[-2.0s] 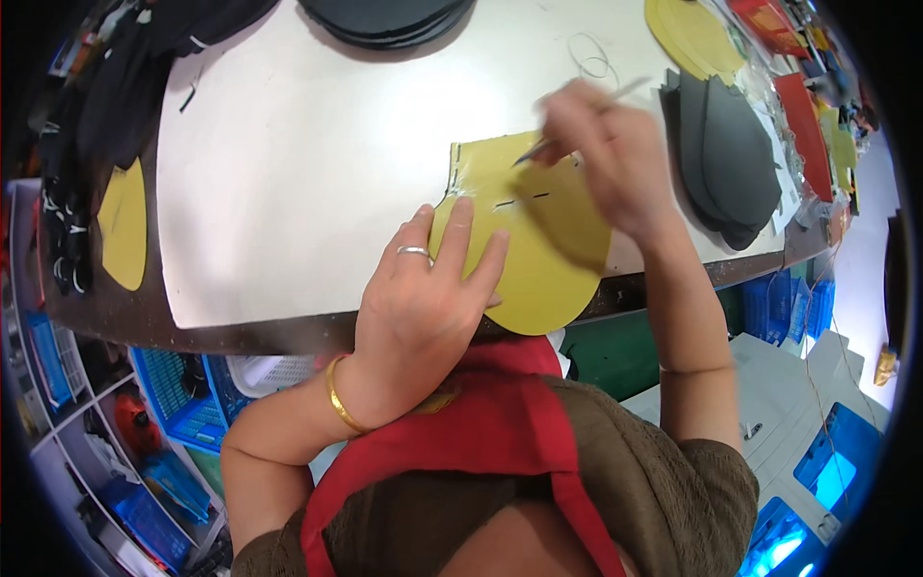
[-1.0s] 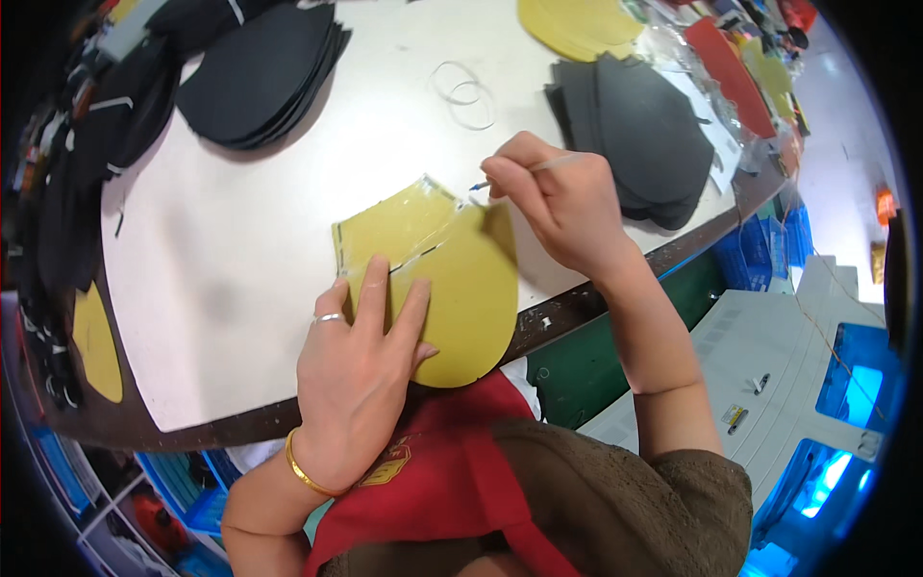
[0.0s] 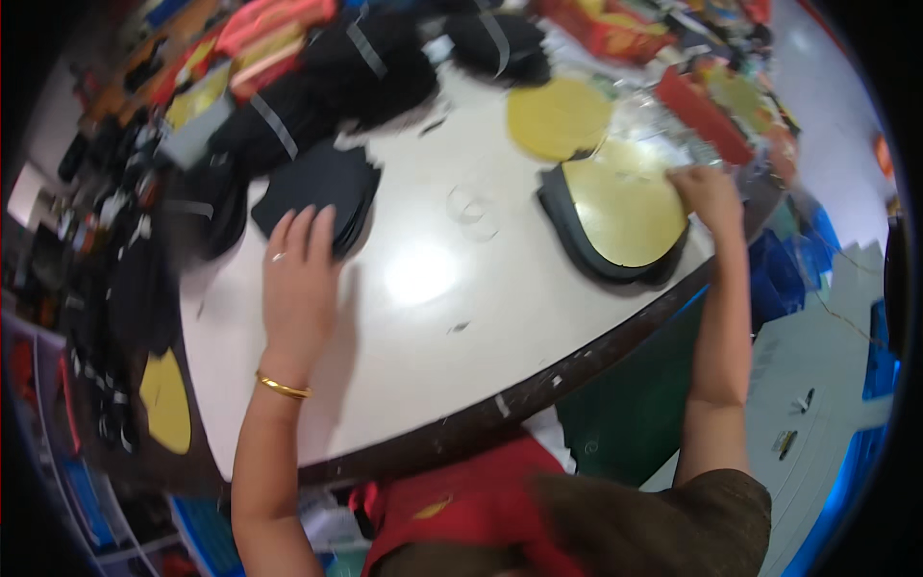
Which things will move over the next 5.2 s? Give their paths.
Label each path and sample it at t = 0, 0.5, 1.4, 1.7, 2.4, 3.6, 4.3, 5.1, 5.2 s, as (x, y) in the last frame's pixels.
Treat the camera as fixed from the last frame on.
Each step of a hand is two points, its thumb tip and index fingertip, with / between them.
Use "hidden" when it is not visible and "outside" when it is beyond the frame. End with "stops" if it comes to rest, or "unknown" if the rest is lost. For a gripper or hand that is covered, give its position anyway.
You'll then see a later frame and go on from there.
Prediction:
yellow pattern template with slots: (625, 205) (544, 187) (439, 364) (441, 367) (446, 371) (438, 368) (438, 367) (649, 178) (661, 171)
thin marking pen: (569, 260) (673, 197) (480, 286) (493, 292) (392, 312) (467, 272) (468, 301) (487, 295) (489, 294)
black leather piece: (613, 224) (593, 220) (593, 220) (593, 220) (593, 220) (593, 220) (593, 220) hidden hidden
black leather piece: (314, 190) (427, 340) hidden hidden hidden hidden hidden (589, 235) (571, 224)
black leather piece: hidden (310, 223) (310, 223) (310, 223) (310, 223) (310, 223) (310, 223) (308, 213) (318, 251)
left hand: (332, 272)/(333, 225) (448, 406)/(458, 384) (421, 419)/(401, 377) (416, 427)/(404, 380) (435, 419)/(413, 375) (424, 423)/(428, 375) (431, 418)/(427, 374) (328, 261)/(330, 229) (353, 302)/(359, 283)
right hand: (670, 173)/(672, 180) (619, 177)/(613, 164) (465, 295)/(472, 285) (475, 300)/(481, 294) (364, 324)/(378, 321) (441, 273)/(461, 275) (430, 307)/(453, 302) (702, 165)/(700, 164) (717, 171)/(713, 169)

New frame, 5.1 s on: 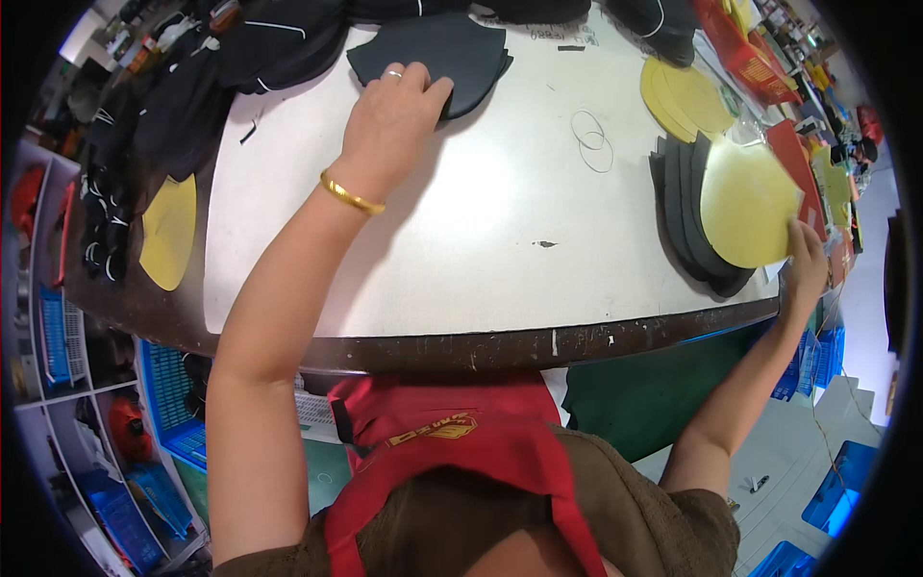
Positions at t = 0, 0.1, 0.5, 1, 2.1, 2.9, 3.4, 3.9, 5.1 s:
yellow pattern template with slots: (748, 201) (764, 201) (511, 279) (496, 279) (495, 276) (494, 286) (495, 278) (494, 280) (731, 207)
thin marking pen: (594, 219) (596, 220) (604, 222) (570, 206) (460, 162) (467, 240) (539, 169) (572, 191) (812, 215)
black leather piece: (707, 216) (710, 196) (710, 196) (710, 196) (710, 196) (710, 196) (710, 196) (710, 196) hidden
black leather piece: (430, 58) (429, 98) (481, 250) hidden hidden hidden hidden hidden (718, 220)
left hand: (429, 115)/(448, 83) (442, 167)/(458, 149) (480, 363)/(485, 314) (471, 349)/(455, 291) (470, 351)/(458, 293) (470, 351)/(461, 290) (468, 352)/(481, 289) (456, 351)/(473, 287) (440, 164)/(462, 116)
right hand: (798, 220)/(794, 218) (809, 234)/(805, 230) (569, 223)/(570, 217) (536, 213)/(544, 202) (418, 185)/(438, 174) (430, 243)/(447, 237) (520, 157)/(519, 162) (541, 181)/(549, 188) (779, 206)/(775, 209)

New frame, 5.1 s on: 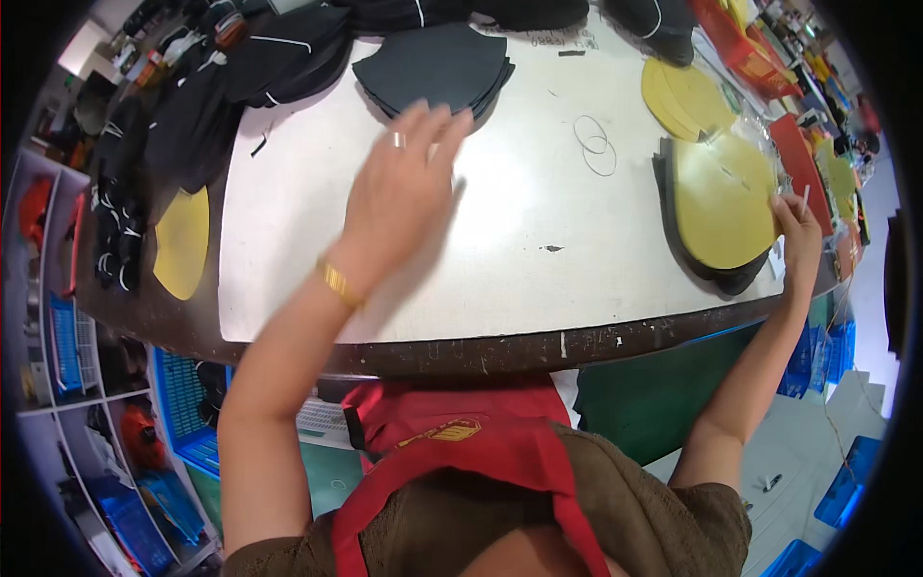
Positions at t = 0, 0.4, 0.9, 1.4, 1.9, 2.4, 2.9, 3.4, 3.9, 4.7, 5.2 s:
yellow pattern template with slots: (724, 199) (687, 183) (490, 282) (489, 286) (489, 282) (492, 286) (493, 285) (485, 281) (488, 280) (488, 278) (726, 180)
thin marking pen: (805, 199) (730, 197) (567, 208) (551, 210) (537, 210) (468, 216) (462, 223) (542, 168) (564, 183) (570, 159) (578, 191)
black leather piece: (712, 213) (710, 205) (705, 187) (705, 187) (705, 187) (705, 187) (705, 187) (705, 187) (705, 187) (705, 187) hidden
black leather piece: (430, 65) (478, 252) hidden hidden hidden hidden hidden hidden hidden hidden (714, 198)
black leather piece: hidden (447, 166) (449, 193) (449, 193) (449, 193) (449, 193) (449, 193) (449, 193) (449, 193) (449, 193) (474, 217)
black leather piece: hidden (428, 102) (422, 139) stops
left hand: (437, 175)/(455, 129) (493, 332)/(507, 318) (449, 346)/(437, 294) (459, 347)/(447, 296) (457, 342)/(446, 293) (466, 338)/(467, 287) (466, 337)/(467, 287) (462, 339)/(473, 286) (456, 341)/(471, 287) (460, 332)/(475, 283) (472, 315)/(470, 264)
right hand: (772, 194)/(768, 197) (764, 200)/(756, 191) (528, 217)/(535, 216) (523, 213)/(535, 213) (525, 216)/(536, 214) (430, 221)/(442, 230) (418, 239)/(439, 238) (517, 162)/(509, 176) (535, 176)/(536, 186) (541, 176)/(540, 180) (783, 174)/(777, 167)

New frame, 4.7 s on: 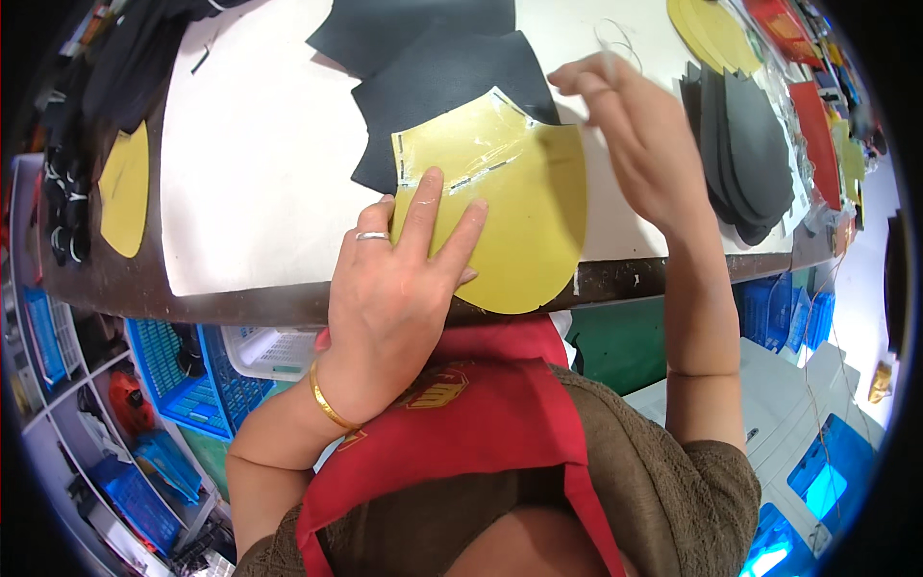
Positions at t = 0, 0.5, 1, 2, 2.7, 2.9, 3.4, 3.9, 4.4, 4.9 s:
yellow pattern template with slots: (490, 202) (756, 136) (520, 214) (518, 218) (519, 222) (518, 223) (524, 217) (518, 217) (514, 221) (520, 216)
thin marking pen: (609, 69) (610, 109) (609, 143) (602, 141) (478, 100) (497, 152) (606, 93) (651, 115) (561, 181) (598, 135)
black leather piece: (450, 94) (474, 126) hidden hidden hidden hidden hidden hidden hidden hidden
left hand: (453, 267)/(474, 207) (467, 246)/(469, 184) (456, 286)/(455, 236) (461, 291)/(467, 234) (472, 284)/(481, 230) (472, 281)/(482, 229) (468, 283)/(484, 230) (458, 288)/(490, 227) stops
right hand: (571, 83)/(564, 89) (818, 152)/(810, 142) (577, 147)/(580, 137) (574, 146)/(590, 145) (436, 114)/(464, 114) (443, 156)/(468, 150) (556, 84)/(555, 91) (615, 93)/(611, 108) (528, 171)/(540, 171) (588, 137)/(596, 136)

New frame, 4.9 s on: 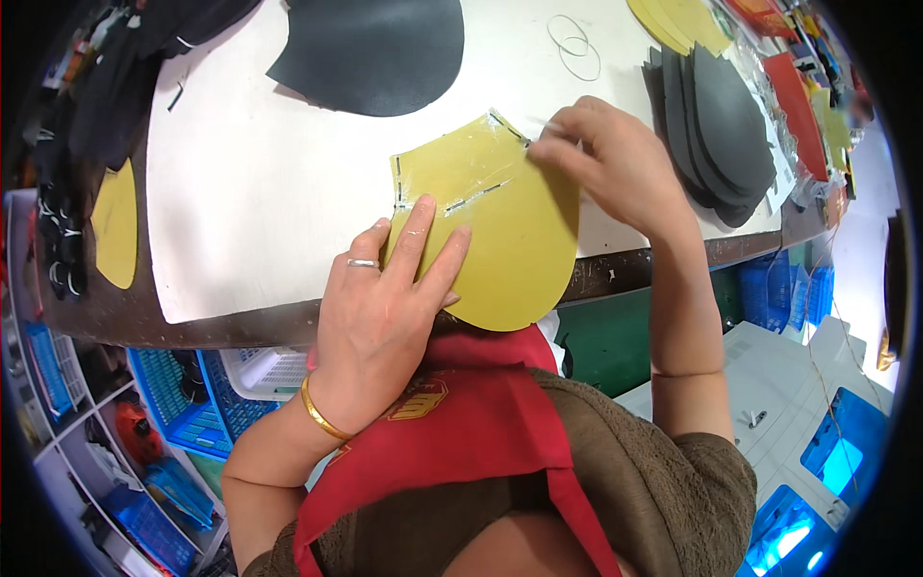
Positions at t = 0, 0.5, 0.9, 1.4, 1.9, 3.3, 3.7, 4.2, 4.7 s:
yellow pattern template with slots: (486, 222) (773, 121) (478, 204) (480, 207) (479, 207) (481, 205) (472, 214) (473, 207) (471, 203)
thin marking pen: (560, 133) (572, 133) (583, 134) (567, 117) (552, 115) (512, 94) (432, 149) (547, 80) (570, 103)
black leather piece: (371, 46) (398, 94) (466, 204) (471, 202) hidden hidden hidden hidden hidden
left hand: (433, 294)/(457, 234) (421, 214)/(426, 161) (433, 281)/(427, 226) (437, 279)/(419, 217) (438, 285)/(415, 219) (454, 282)/(446, 212) (446, 279)/(443, 216) (435, 288)/(455, 214) (426, 285)/(451, 213)
right hand: (548, 136)/(559, 133) (821, 164)/(817, 155) (547, 134)/(552, 136) (533, 126)/(543, 123) (522, 125)/(537, 122) (449, 94)/(468, 105) (394, 152)/(418, 150) (508, 71)/(515, 90) (533, 89)/(544, 98)

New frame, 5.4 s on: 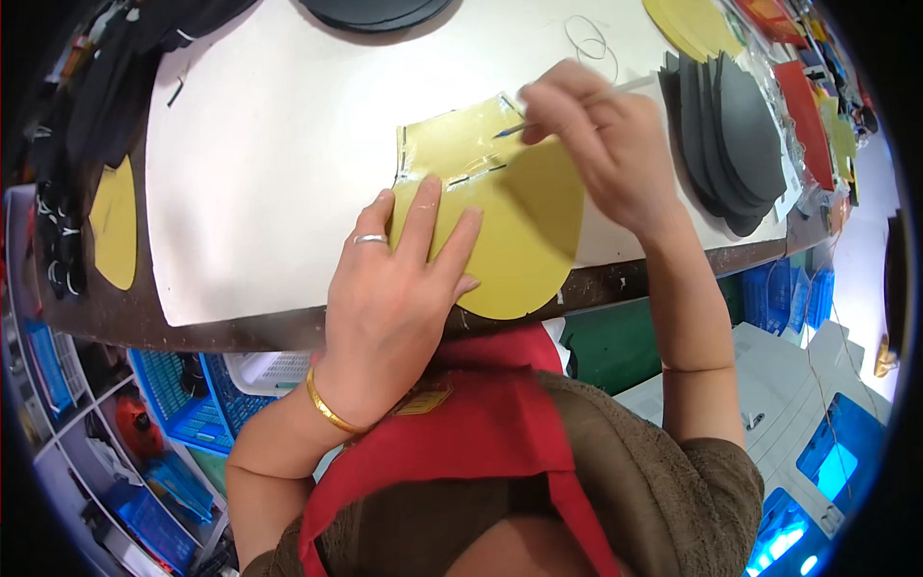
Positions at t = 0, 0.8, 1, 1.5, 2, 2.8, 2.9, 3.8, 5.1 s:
yellow pattern template with slots: (487, 208) (638, 148) (747, 131) (518, 216) (489, 222) stops
thin marking pen: (571, 108) (792, 135) (810, 142) (734, 128) (570, 129) (532, 118) (469, 135) (451, 183) (579, 121)
black leather piece: (375, 9) (375, 9) outside (465, 209) hidden hidden hidden hidden hidden
left hand: (446, 286)/(466, 215) (440, 209)/(466, 141) (376, 33)/outside (497, 339)/(507, 297) (443, 294)/(428, 229) (442, 297)/(429, 230) (447, 295)/(438, 228) (447, 292)/(438, 230) (455, 292)/(464, 218)
right hand: (513, 98)/(522, 111) (721, 127)/(717, 116) (803, 144)/(799, 140) (606, 136)/(596, 123) (531, 135)/(541, 130) (497, 129)/(484, 121) (436, 146)/(433, 144) (408, 189)/(426, 180) (544, 105)/(551, 116)

